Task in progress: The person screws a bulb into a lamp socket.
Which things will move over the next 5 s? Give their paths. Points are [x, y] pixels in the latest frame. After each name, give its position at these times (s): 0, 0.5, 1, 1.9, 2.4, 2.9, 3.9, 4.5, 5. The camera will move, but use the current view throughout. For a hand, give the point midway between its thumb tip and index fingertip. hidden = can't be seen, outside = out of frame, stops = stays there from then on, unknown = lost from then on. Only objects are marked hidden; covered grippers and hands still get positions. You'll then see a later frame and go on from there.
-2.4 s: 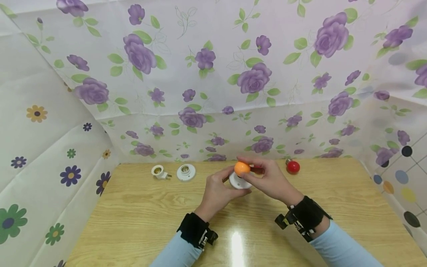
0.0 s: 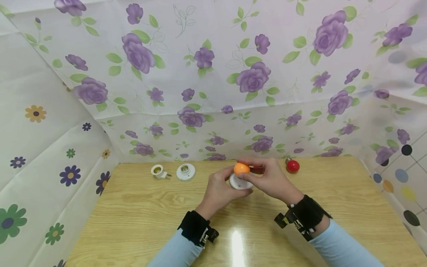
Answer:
orange light bulb: [242, 169] [243, 168] [243, 169] [243, 168] [245, 167] [240, 167] [243, 166] [247, 168] [281, 154]
round white lamp socket: [240, 182] [241, 181] [241, 182] [241, 181] [242, 182] [239, 179] [242, 178] [245, 178] [274, 162]
left hand: [244, 178] [245, 177] [244, 179] [245, 177] [245, 179] [240, 176] [240, 176] [237, 174] [221, 166]
right hand: [236, 167] [237, 166] [237, 167] [236, 167] [238, 165] [243, 167] [239, 178] [242, 178] [270, 163]

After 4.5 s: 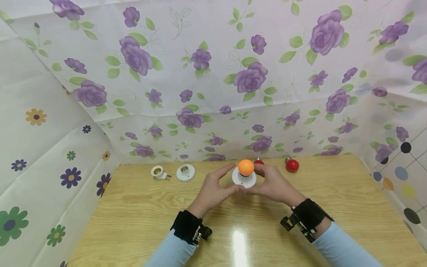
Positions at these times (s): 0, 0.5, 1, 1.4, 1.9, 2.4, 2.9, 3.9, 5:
orange light bulb: [246, 168] [280, 154] [319, 149] [333, 151] [328, 158] [325, 160] stops
round white lamp socket: [244, 178] [273, 161] [310, 156] [324, 160] [323, 169] stops
left hand: [236, 174] [220, 166] [220, 171] stops
right hand: [241, 178] [269, 163] [303, 157] [317, 159] [316, 169] [315, 170] [315, 171] [324, 152] [276, 176]

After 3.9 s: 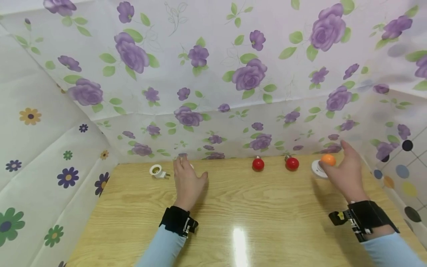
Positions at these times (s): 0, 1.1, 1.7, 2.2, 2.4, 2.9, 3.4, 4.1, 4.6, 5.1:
round white lamp socket: hidden [186, 170] [187, 170] [194, 167] [205, 166] [225, 174] [235, 179] [237, 181] [236, 180] [234, 179]
left hand: [194, 163] [186, 170] [187, 172] [196, 169] [206, 168] [224, 174] [235, 179] [236, 180] [235, 179] [233, 178]
right hand: [325, 150] [276, 175] [274, 177] [276, 171] [279, 168] [286, 164] [288, 161] [286, 159] [284, 164] [285, 164]

